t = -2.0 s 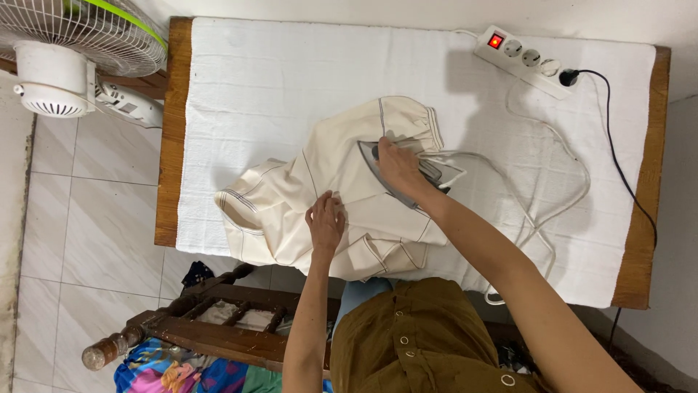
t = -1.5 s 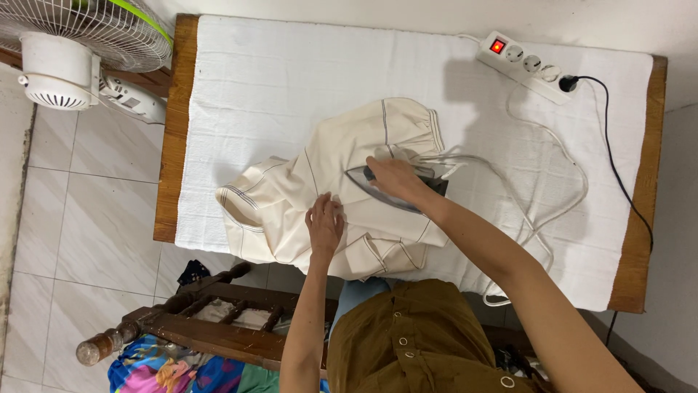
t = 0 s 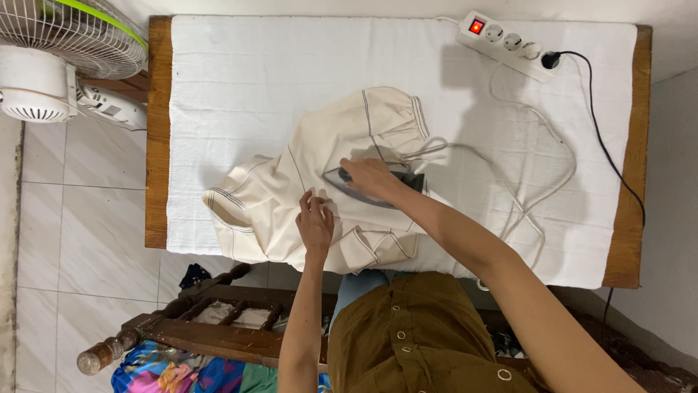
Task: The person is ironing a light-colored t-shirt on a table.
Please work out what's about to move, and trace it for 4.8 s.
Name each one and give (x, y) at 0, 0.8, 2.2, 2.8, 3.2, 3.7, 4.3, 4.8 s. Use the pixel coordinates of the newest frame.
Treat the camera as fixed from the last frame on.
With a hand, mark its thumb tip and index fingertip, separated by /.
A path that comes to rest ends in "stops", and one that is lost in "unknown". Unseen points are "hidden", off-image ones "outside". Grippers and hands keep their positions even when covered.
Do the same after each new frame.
dark gray clothes iron: (371, 183) (411, 176) (516, 126) (501, 117) stops
cream shirt with dark stitching: (316, 188) (321, 188) (324, 192) (314, 189) (315, 194) (326, 207) (330, 221) (331, 220)
left hand: (326, 208)/(318, 193) (332, 210)/(329, 199) (379, 207)/(379, 192) (349, 223)/(342, 207) (321, 221)/(308, 201) (304, 206)/(294, 192) (295, 223)/(283, 208) (302, 215)/(275, 195)
right hand: (347, 186)/(349, 170) (384, 162)/(391, 153) (475, 136)/(485, 126) (425, 180)/(430, 171) (383, 188)/(381, 183) (386, 176)/(395, 164) (378, 203)/(382, 187) (380, 211)/(384, 200)

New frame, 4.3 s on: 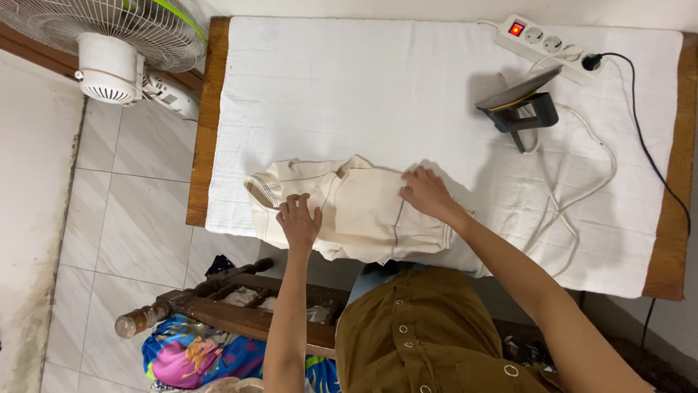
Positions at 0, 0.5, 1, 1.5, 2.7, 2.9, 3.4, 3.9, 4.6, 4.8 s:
cream shirt with dark stitching: (351, 210) (352, 211) (351, 186) (330, 93) (385, 133) (392, 155) (387, 171) (394, 182) stops
left hand: (318, 210)/(307, 196) (324, 205)/(299, 185) (326, 167)/(302, 143) (304, 81)/(267, 34) (339, 187)/(341, 180) (352, 216)/(349, 215) (341, 167)/(311, 152) (360, 181)/(355, 160) (371, 186)/(361, 175) (362, 171)/(345, 163)
right hand: (399, 194)/(403, 180) (400, 204)/(405, 194) (405, 150)/(411, 138) (408, 46)/(426, 33) (434, 172)/(448, 158) (433, 201)/(455, 180) (415, 150)/(423, 124) (412, 138)/(402, 111) (416, 153)/(422, 153) (427, 143)/(430, 143)

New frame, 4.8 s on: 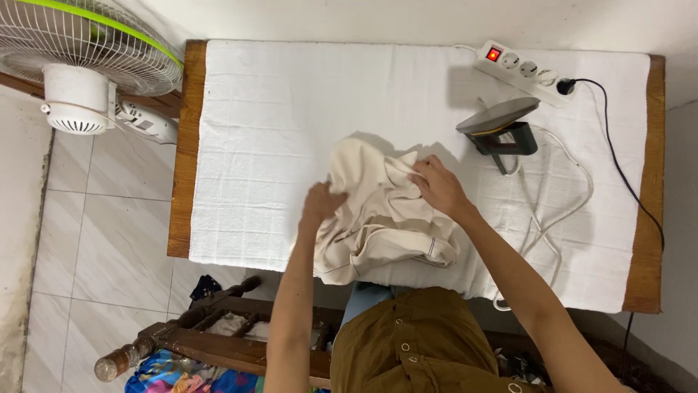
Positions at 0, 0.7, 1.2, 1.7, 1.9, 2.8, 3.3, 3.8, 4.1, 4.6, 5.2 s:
cream shirt with dark stitching: (380, 212) (379, 176) (376, 179) (369, 181) (373, 173) (376, 178) (343, 162) (343, 158) (342, 160) (351, 159) (350, 164)
left hand: (348, 196)/(330, 187) (327, 191)/(302, 172) (332, 206)/(317, 190) (283, 194)/(283, 196) (298, 205)/(281, 195) (335, 211)/(324, 207) (245, 215)/(242, 216) (309, 221)/(295, 205) (348, 220)/(338, 192) (342, 220)/(343, 214) (314, 233)/(305, 229)
right hand: (410, 174)/(413, 172) (407, 188)/(412, 165) (395, 197)/(398, 174) (365, 177)/(363, 158) (333, 175)/(321, 163) (359, 110)/(359, 106) (300, 108)/(292, 98) (350, 162)/(340, 149) (396, 193)/(395, 168) (412, 217)/(411, 210) (390, 233)/(401, 221)

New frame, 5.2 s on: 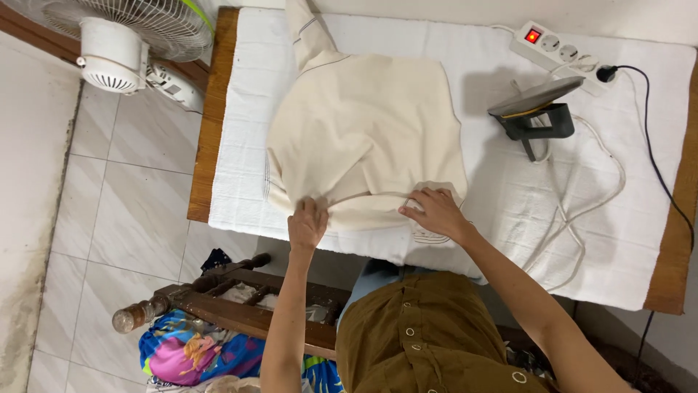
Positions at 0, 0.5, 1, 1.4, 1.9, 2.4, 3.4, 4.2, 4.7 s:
cream shirt with dark stitching: (365, 140) (367, 146) (359, 148) (356, 158) (355, 155) (353, 151) (349, 149) (346, 148) (347, 154)
left hand: (323, 209)/(314, 205) (320, 208)/(298, 207) (274, 202)/(261, 204) (249, 206)/(213, 205) (349, 212)/(345, 200) (348, 225)/(338, 233) (318, 236)/(312, 220) (343, 226)/(348, 217) (312, 233)/(305, 230)
right hand: (400, 211)/(411, 201) (395, 224)/(388, 210) (386, 220)/(387, 220) (374, 240)/(371, 238) (422, 230)/(418, 215) (443, 187)/(443, 182) (413, 205)/(409, 200) (423, 194)/(423, 188) (411, 218)/(407, 210)

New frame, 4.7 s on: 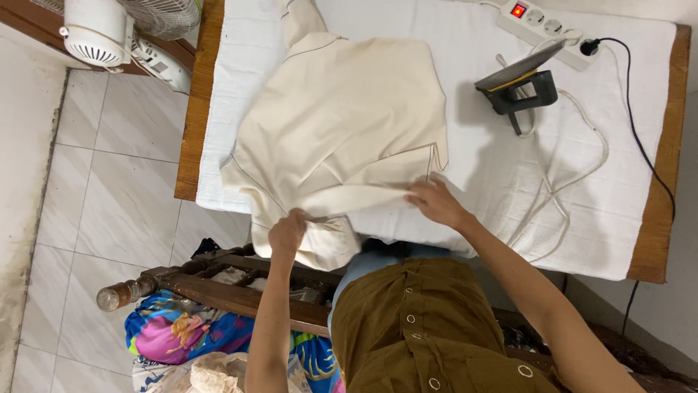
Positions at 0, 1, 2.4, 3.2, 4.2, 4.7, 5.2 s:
cream shirt with dark stitching: (340, 136) (350, 130) (369, 129) (375, 125) (378, 132) stops
left hand: (306, 216)/(299, 215) (367, 195)/(359, 179) (351, 97)/(346, 62) (349, 103)/(330, 79) (318, 98)/(309, 90) (328, 110)/(330, 124) (329, 105)/(331, 125)
right hand: (404, 197)/(400, 191) (429, 160)/(431, 159) (417, 84)/(423, 60) (425, 64)/(441, 74) (404, 104)/(414, 77) (400, 117)/(407, 94) (401, 118)/(408, 98)

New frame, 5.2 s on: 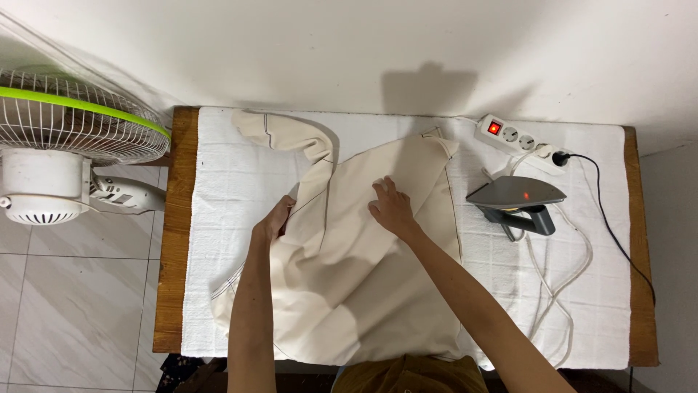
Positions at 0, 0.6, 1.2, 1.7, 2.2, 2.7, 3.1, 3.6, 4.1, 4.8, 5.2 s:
dark gray clothes iron: (515, 202) (515, 202) (515, 202) (515, 202) (515, 202) (515, 202) (515, 202) (515, 202) (487, 200) (480, 200) (482, 203)
cream shirt with dark stitching: (349, 253) (346, 250) (345, 242) (351, 234) (345, 222) (340, 238) (340, 238) (340, 238) (336, 238) (318, 224) (306, 216)
left hand: (292, 199)/(297, 216) (281, 191)/(260, 174) (317, 180)/(311, 148) (314, 158)/(306, 150) (318, 169)/(301, 136) (352, 238)/(338, 214) (373, 268)/(359, 243) (401, 283)/(401, 259) (434, 269)/(423, 239) (388, 247)/(385, 225) (381, 241)/(375, 233)
right hand: (370, 206)/(376, 184) (370, 207)/(374, 185) (393, 155)/(391, 133) (413, 143)/(419, 133) (398, 146)/(404, 117) (390, 233)/(396, 209) (410, 249)/(417, 224) (454, 248)/(461, 236) (485, 217)/(502, 207) (474, 212)/(483, 206) (473, 214)/(482, 210)

